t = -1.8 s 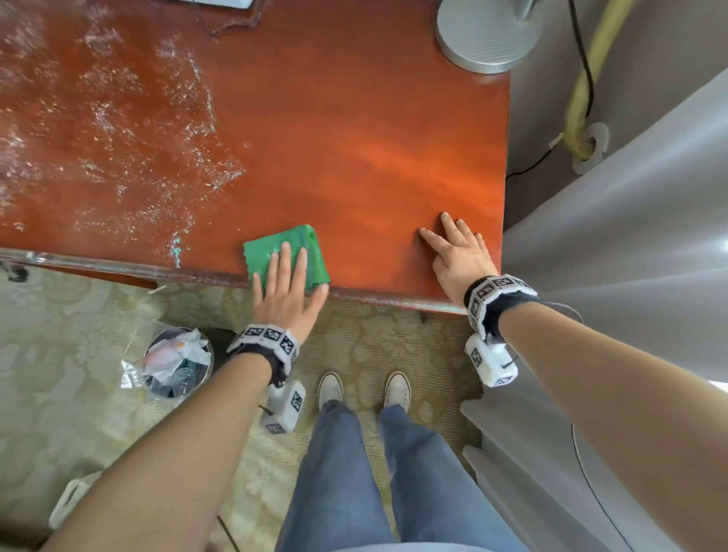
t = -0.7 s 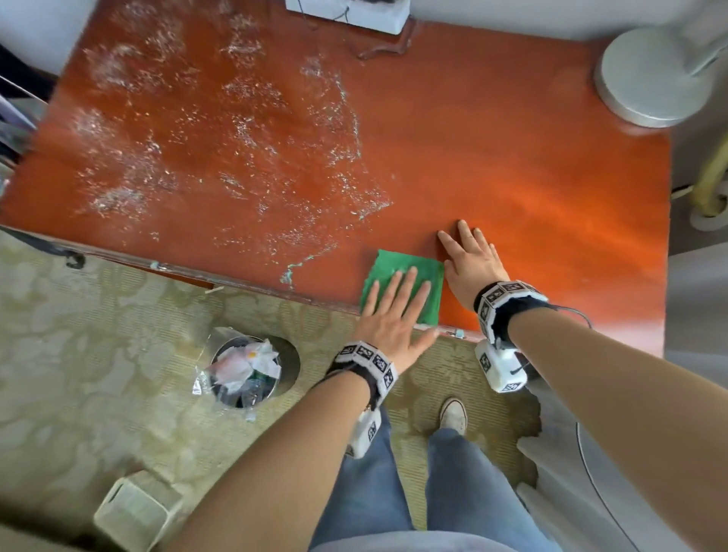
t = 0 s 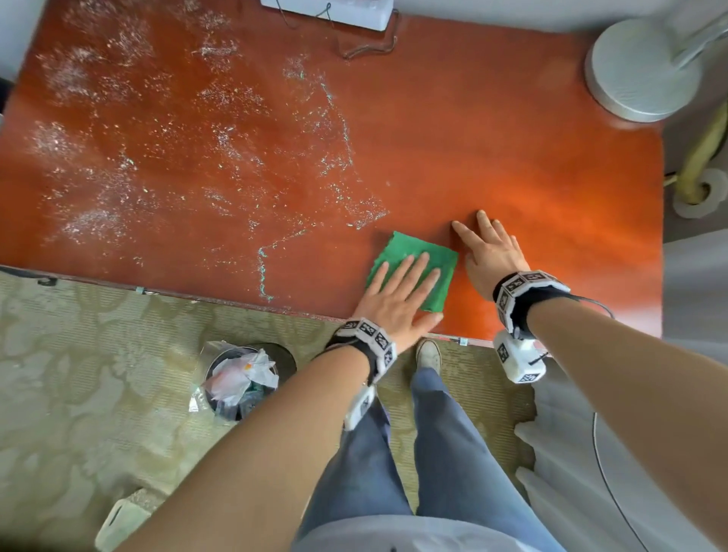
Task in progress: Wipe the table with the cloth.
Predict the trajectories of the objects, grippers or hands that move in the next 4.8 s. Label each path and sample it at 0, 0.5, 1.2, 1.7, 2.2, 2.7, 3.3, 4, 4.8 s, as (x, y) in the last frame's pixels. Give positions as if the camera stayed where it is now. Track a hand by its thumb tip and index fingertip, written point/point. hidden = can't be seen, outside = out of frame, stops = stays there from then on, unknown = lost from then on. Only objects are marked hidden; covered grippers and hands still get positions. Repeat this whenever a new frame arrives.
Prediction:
green cloth: (413, 271) (447, 230) (390, 206) (293, 240) (183, 251) (212, 280) (298, 294) (337, 183) (410, 162)
left hand: (439, 311)/(430, 268) (490, 260)/(464, 225) (424, 226)/(400, 197) (334, 268)/(310, 230) (230, 273)/(206, 238) (250, 306)/(230, 267) (328, 324)/(316, 284) (366, 208)/(357, 177) (451, 202)/(432, 162)
right hand: (474, 252)/(457, 219) (486, 192)/(465, 166) (438, 194)/(418, 164) (388, 232)/(379, 195) (374, 288)/(370, 251) (396, 309)/(389, 271) (418, 305)/(409, 270) (473, 244)/(474, 214) (498, 182)/(487, 142)

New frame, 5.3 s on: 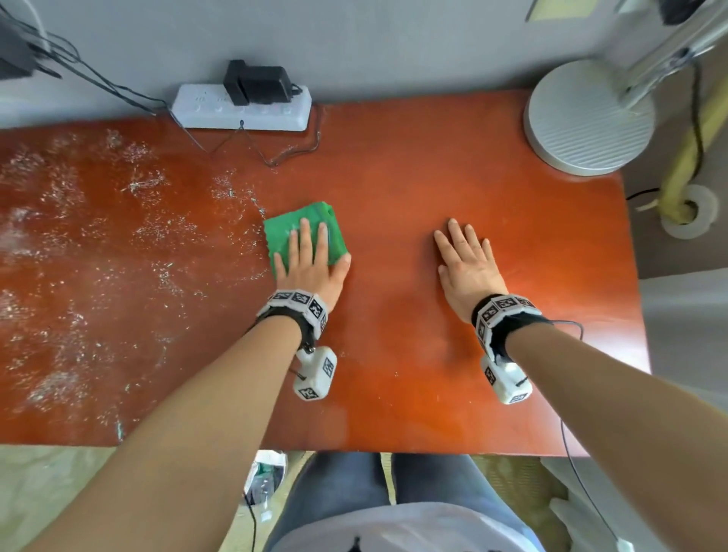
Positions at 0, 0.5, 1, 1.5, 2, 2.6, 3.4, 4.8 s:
green cloth: (305, 238) (239, 273) (257, 285) (278, 267) (187, 194) (79, 246) (152, 355) (42, 418)
left hand: (348, 254)/(322, 225) (275, 287)/(253, 257) (271, 328)/(279, 286) (297, 317)/(301, 272) (238, 210)/(212, 182) (128, 257)/(107, 233) (201, 386)/(178, 341) (77, 452)/(70, 404)
right hand: (446, 263)/(441, 230) (375, 261)/(372, 225) (314, 259)/(308, 224) (332, 254)/(323, 220) (322, 231)/(322, 193) (262, 241)/(255, 203) (254, 342)/(241, 311) (148, 401)/(149, 366)

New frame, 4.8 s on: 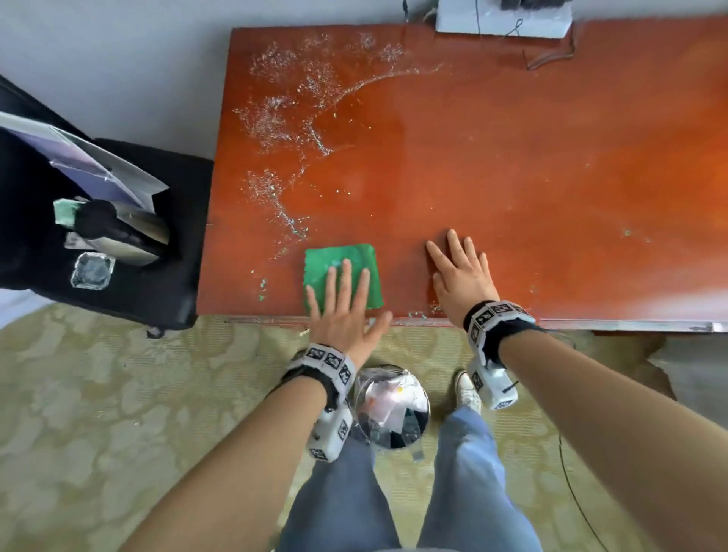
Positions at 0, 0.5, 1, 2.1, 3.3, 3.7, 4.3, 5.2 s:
green cloth: (342, 279) (261, 261) (405, 291) (513, 287) (253, 269) (242, 224) (252, 145) (303, 123)
left hand: (388, 309)/(360, 270) (298, 293)/(282, 255) (424, 337)/(424, 292) (559, 334)/(531, 284) (282, 310)/(278, 269) (267, 250)/(265, 219) (279, 169)/(274, 143) (307, 162)/(323, 135)
right hand: (439, 271)/(431, 240) (474, 304)/(455, 268) (504, 297)/(486, 271) (584, 295)/(572, 263) (376, 276)/(381, 243) (382, 260)/(379, 229) (394, 184)/(392, 160) (377, 138)/(379, 112)

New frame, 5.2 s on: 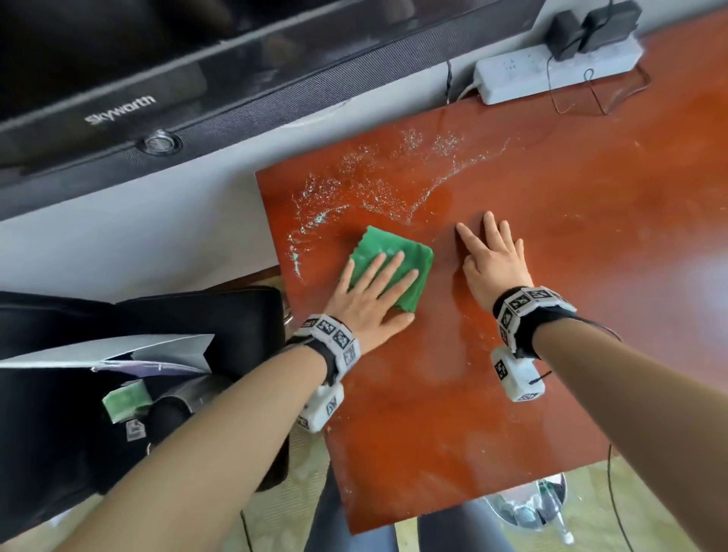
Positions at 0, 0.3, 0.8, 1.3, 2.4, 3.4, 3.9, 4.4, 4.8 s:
green cloth: (388, 267) (292, 195) (313, 189) (417, 254) (474, 168) (293, 182) (291, 183) (327, 229) (349, 305)
left hand: (413, 315)/(412, 271) (329, 217)/(313, 187) (343, 219)/(338, 185) (446, 310)/(442, 260) (511, 215)/(495, 172) (336, 202)/(312, 174) (329, 205)/(312, 176) (346, 270)/(348, 230) (371, 364)/(371, 309)
right hand: (475, 256)/(462, 222) (443, 252)/(432, 221) (436, 247)/(427, 214) (478, 235)/(461, 208) (550, 203)/(526, 172) (443, 233)/(427, 195) (407, 246)/(398, 212) (406, 266)/(400, 234) (428, 324)/(419, 285)

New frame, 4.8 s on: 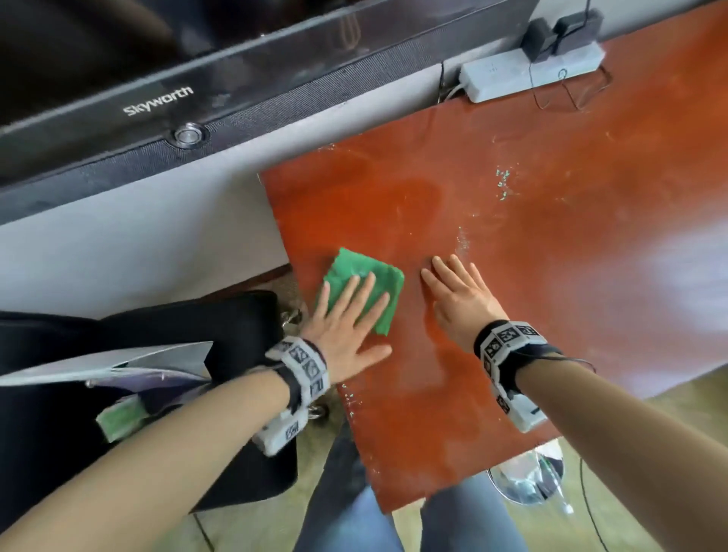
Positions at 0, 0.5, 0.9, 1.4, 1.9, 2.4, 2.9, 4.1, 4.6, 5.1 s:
green cloth: (362, 290) (404, 369) (353, 406) (383, 428) (476, 395) (552, 414) (547, 417) (508, 387) (455, 383) (486, 386)
left hand: (388, 344)/(382, 294) (460, 410)/(424, 358) (418, 420)/(371, 385) (449, 457)/(400, 411) (549, 420)/(485, 374) (553, 473)/(542, 427) (542, 449)/(533, 437) (497, 391)/(467, 390) (390, 393)/(387, 395) (487, 411)/(480, 380)
right hand: (438, 302)/(426, 267) (494, 371)/(475, 332) (513, 404)/(496, 363) (520, 437)/(510, 390) (598, 423)/(584, 378) (620, 438)/(584, 400) (588, 424)/(572, 404) (520, 375)/(519, 389) (515, 348)/(506, 348) (483, 359)/(482, 375)

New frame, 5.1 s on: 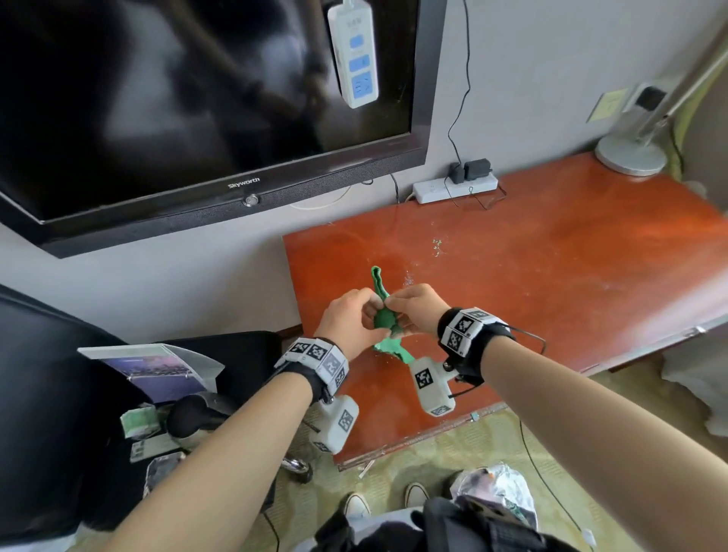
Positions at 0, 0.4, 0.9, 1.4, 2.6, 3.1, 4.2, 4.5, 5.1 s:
green cloth: (387, 319) (371, 344) (372, 330) (368, 264) (377, 372) (378, 374) (349, 367) (354, 361) (367, 315)
left hand: (387, 333)/(382, 312) (376, 326)/(378, 316) (324, 304)/(328, 303) (301, 251)/(304, 248) (319, 358)/(319, 347) (419, 399)/(417, 387) (335, 383)/(330, 389) (357, 370)/(353, 374) (349, 298)/(357, 285)
right hand: (387, 306)/(384, 312) (388, 336)/(381, 314) (429, 304)/(415, 295) (443, 249)/(427, 242) (437, 349)/(426, 335) (423, 357)/(424, 350) (363, 362)/(380, 367) (362, 341)/(375, 355) (383, 289)/(374, 287)

